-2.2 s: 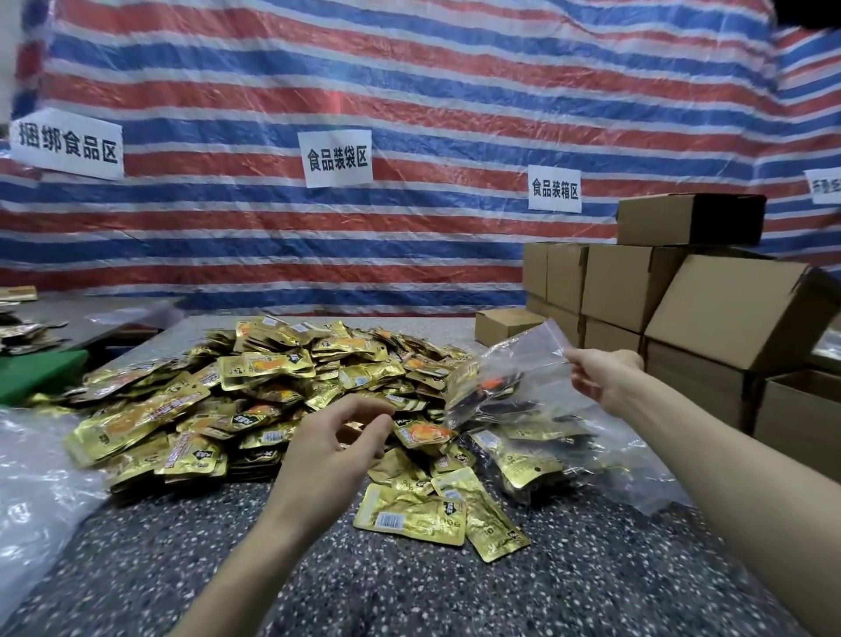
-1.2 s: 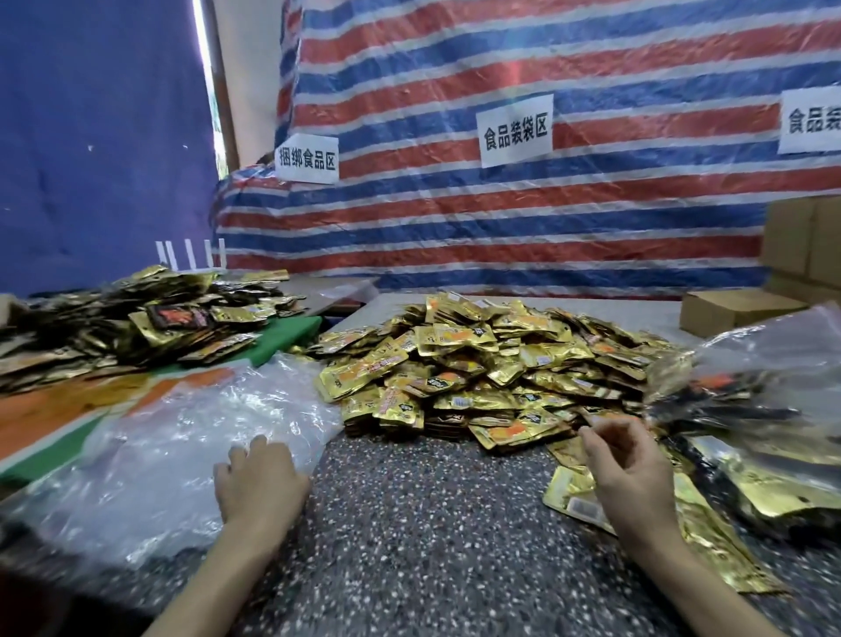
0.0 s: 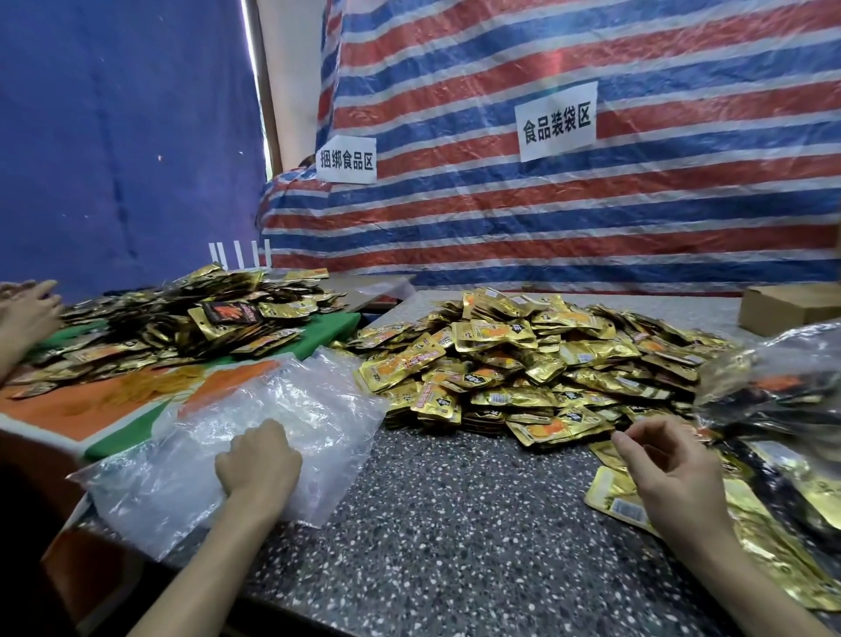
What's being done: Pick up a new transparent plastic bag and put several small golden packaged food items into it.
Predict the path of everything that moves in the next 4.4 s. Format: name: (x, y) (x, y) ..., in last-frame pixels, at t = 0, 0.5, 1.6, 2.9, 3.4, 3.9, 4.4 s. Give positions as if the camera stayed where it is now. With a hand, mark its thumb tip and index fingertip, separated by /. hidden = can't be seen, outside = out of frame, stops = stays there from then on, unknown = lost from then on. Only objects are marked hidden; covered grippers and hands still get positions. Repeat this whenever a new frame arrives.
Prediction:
transparent zip bag: (256, 440) (443, 338) (507, 462) (508, 420) (514, 423) (519, 413) (528, 424)
left hand: (276, 450)/(282, 458) (491, 334)/(501, 332) (599, 445)/(597, 464) (481, 388)/(483, 409) (504, 398)/(495, 417) (515, 400)/(509, 411) (525, 403)/(514, 413)
right hand: (610, 437)/(620, 443) (641, 418)/(638, 435) (582, 469)/(595, 478) (590, 368)/(584, 394) (520, 405)/(516, 405) (607, 349)/(603, 346) (639, 368)/(629, 326)

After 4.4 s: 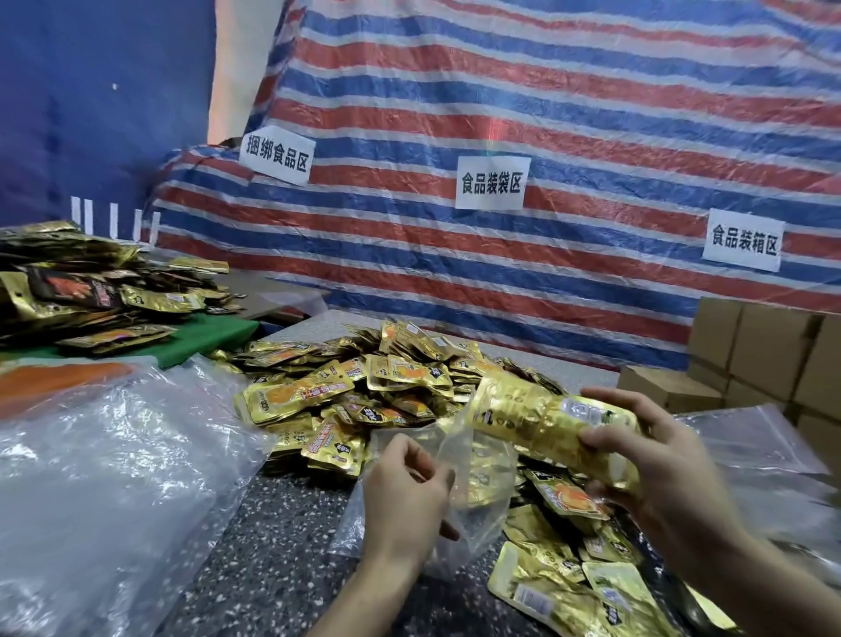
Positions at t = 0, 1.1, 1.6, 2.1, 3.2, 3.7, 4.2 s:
transparent zip bag: (444, 493) (473, 506) (462, 499) (513, 508) (503, 531) (567, 521) (568, 537)
bundle of golden food packets: (552, 427) (464, 524) (450, 522) (510, 563) (491, 596) (572, 587) outside
bundle of golden food packets: (335, 447) (335, 447) (339, 449) (357, 400) (493, 365) (548, 496) (515, 549)
left hand: (442, 464)/(429, 476) (383, 439)/(388, 421) (334, 462)/(333, 424) (348, 387)/(345, 379) (513, 338)/(488, 372) (508, 448)/(508, 450) (567, 417)/(550, 372)
right hand: (581, 448)/(572, 398) (539, 443)/(514, 418) (476, 462)/(491, 392) (474, 457)/(501, 349) (470, 440)/(521, 303) (579, 432)/(552, 355) (609, 454)/(606, 454)

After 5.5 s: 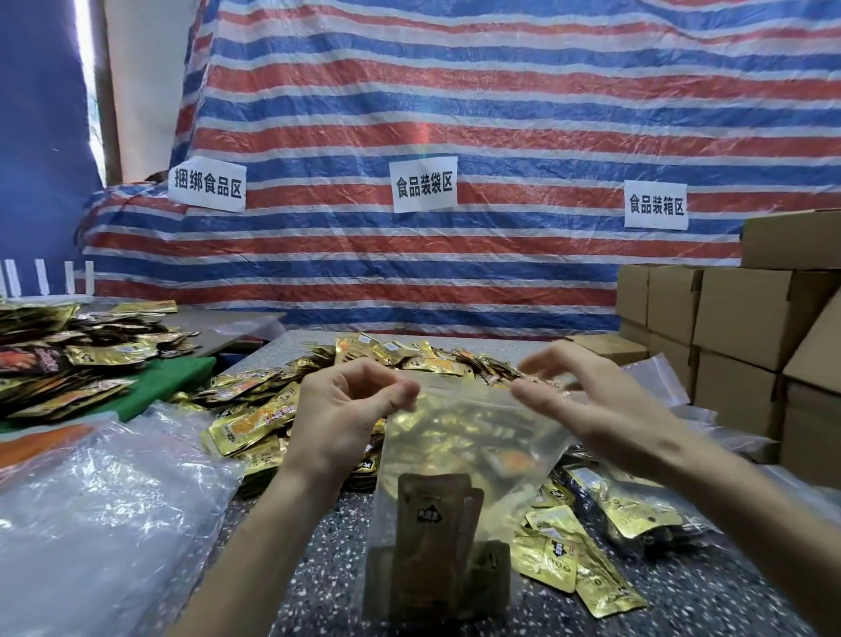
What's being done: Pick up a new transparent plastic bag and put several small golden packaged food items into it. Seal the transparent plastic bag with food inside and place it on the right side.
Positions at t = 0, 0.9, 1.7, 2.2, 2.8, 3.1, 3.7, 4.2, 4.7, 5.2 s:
transparent zip bag: (453, 496) (446, 522) (449, 507) (447, 503) (411, 490) (420, 512) (596, 395) (623, 424) stops
bundle of golden food packets: (453, 580) (447, 597) (460, 593) (458, 591) (382, 565) (401, 612) hidden hidden hidden hidden
bundle of golden food packets: (434, 532) (431, 557) (433, 544) (431, 542) (411, 527) (455, 552) hidden hidden hidden hidden
transparent zip bag: hidden hidden hidden hidden hidden hidden hidden hidden (40, 564) (74, 545)
left hand: (419, 387)/(416, 391) (412, 405)/(403, 409) (393, 394)/(391, 403) (357, 379)/(363, 392) (452, 387)/(455, 392) (428, 388)/(431, 380) (451, 450)/(453, 440) (461, 469)/(471, 470) (337, 514)/(344, 500) (194, 524)/(196, 535)
right hand: (507, 390)/(507, 375) (406, 404)/(411, 412) (508, 410)/(515, 422) (576, 420)/(579, 427) (466, 486)/(473, 380) (481, 446)/(490, 464) (616, 375)/(619, 379) (536, 406)/(527, 429) (470, 471)/(462, 485) (485, 464)/(474, 477)

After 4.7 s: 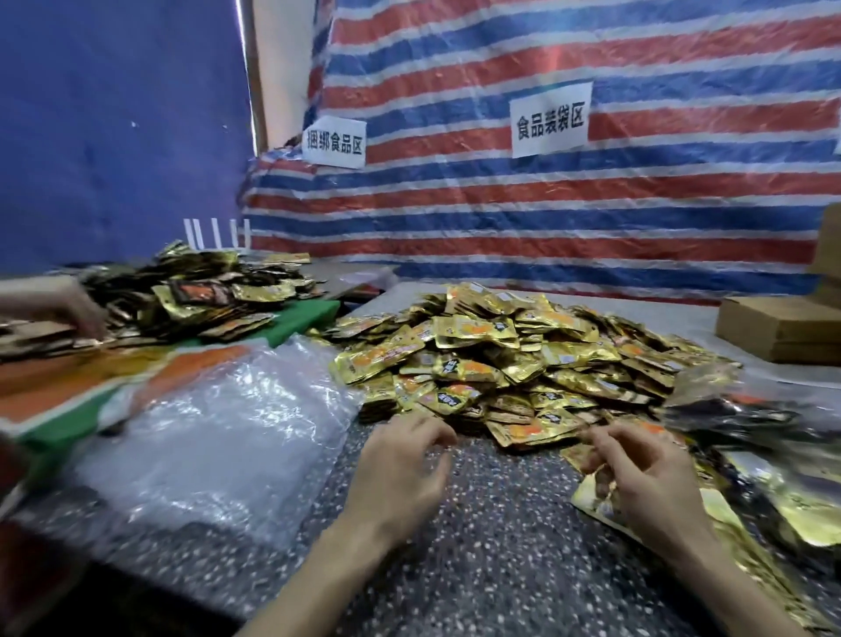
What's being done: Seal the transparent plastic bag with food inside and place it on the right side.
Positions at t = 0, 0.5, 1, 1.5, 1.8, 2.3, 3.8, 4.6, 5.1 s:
transparent zip bag: (223, 440) (244, 431) (533, 355) (569, 457) (571, 462) (554, 495) (450, 437) (471, 469) (462, 468)
bundle of golden food packets: hidden hidden hidden hidden hidden hidden (515, 336) (525, 417) (505, 440)
left hand: (447, 447)/(453, 436) (326, 435)/(328, 444) (528, 367)/(526, 371) (592, 491)/(582, 490) (597, 516)/(585, 508) (575, 447)/(570, 470) (467, 385)/(480, 418) (495, 387)/(519, 403) (478, 375)/(493, 412)
right hand: (591, 429)/(580, 442) (609, 425)/(594, 436) (642, 399)/(601, 420) (609, 423)/(594, 447) (605, 456)/(599, 471) (572, 477)/(593, 484) (518, 353)/(519, 321) (544, 407)/(547, 382) (521, 468)/(523, 458)

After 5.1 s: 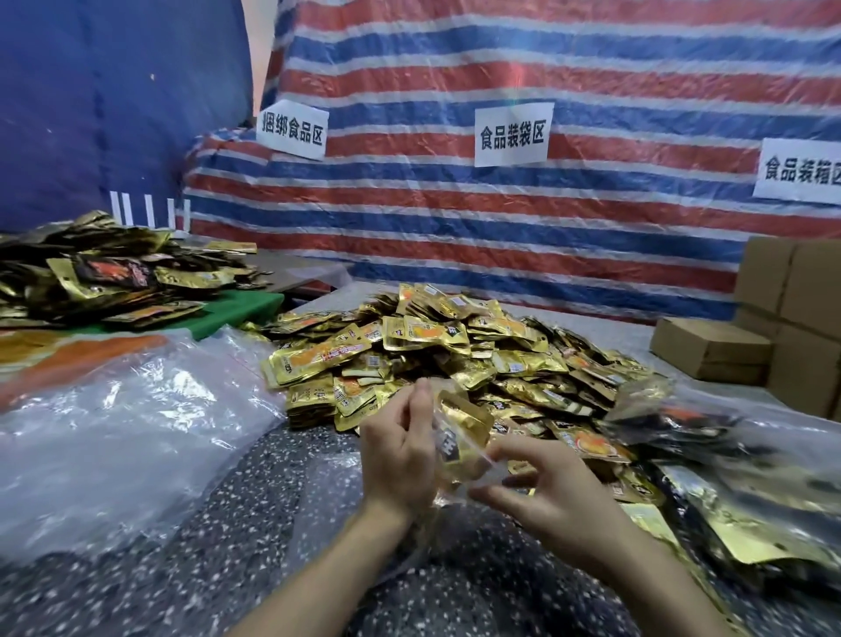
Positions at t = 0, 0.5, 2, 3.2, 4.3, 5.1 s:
transparent zip bag: (394, 493) (494, 462) (479, 505) (487, 501) (494, 491) (492, 479)
bundle of golden food packets: (449, 453) (473, 509) (465, 525) (466, 523) (461, 545) (461, 553)
bundle of golden food packets: hidden (400, 401) (419, 394) (489, 374) (482, 436) (468, 463)
left hand: (424, 379)/(439, 421) (403, 418)/(405, 410) (419, 394)/(426, 380) (474, 378)/(481, 360) (454, 379)/(466, 371) (430, 354)/(435, 355)
right hand: (465, 484)/(468, 473) (570, 401)/(571, 392) (544, 450)/(524, 454) (557, 396)/(556, 383) (571, 386)/(547, 385) (570, 392)/(554, 389)

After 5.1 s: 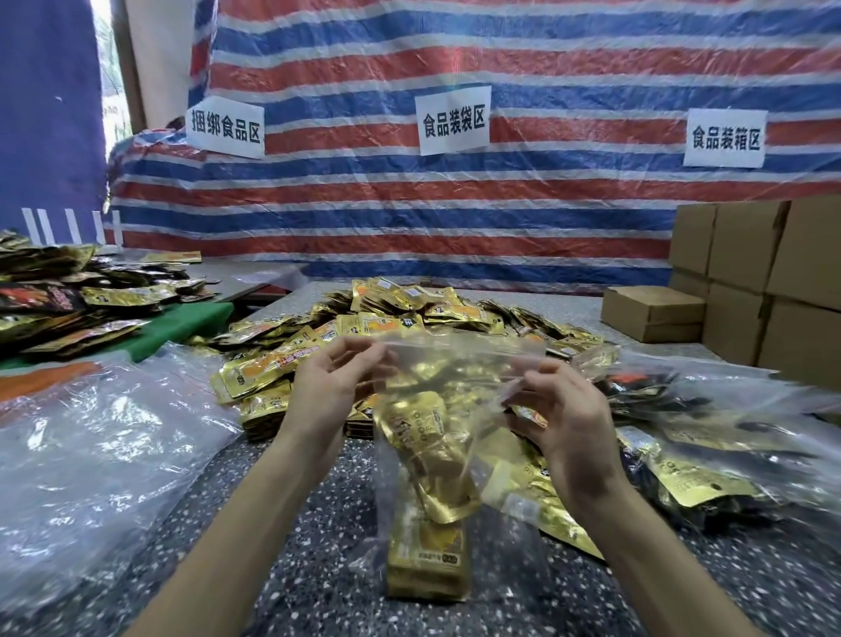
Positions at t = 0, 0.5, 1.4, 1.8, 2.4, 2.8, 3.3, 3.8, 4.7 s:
transparent zip bag: (453, 466) (463, 405) (502, 453) (501, 458) (496, 479) (498, 486) (501, 480) (498, 471) (502, 479)
bundle of golden food packets: (428, 545) (448, 486) (469, 554) (471, 556) (469, 570) (469, 575) (463, 575) (464, 562) (458, 573)
bundle of golden food packets: (431, 453) (446, 405) (528, 493) (533, 495) (531, 505) (532, 517) (531, 527) (524, 518) (522, 533)
left hand: (380, 349)/(386, 349) (376, 296)/(389, 288) (399, 319)/(411, 325) (401, 327)/(413, 337) (423, 328)/(428, 339) (417, 330)/(423, 343) (415, 320)/(426, 326) (400, 323)/(413, 328) (396, 328)/(410, 334)
right hand: (521, 371)/(506, 369) (590, 309)/(571, 307) (627, 348)/(606, 350) (606, 311)/(599, 333) (422, 325)/(429, 330) (421, 327)/(438, 337) (498, 343)/(516, 352) (585, 364)/(590, 377) (645, 400)/(667, 411)

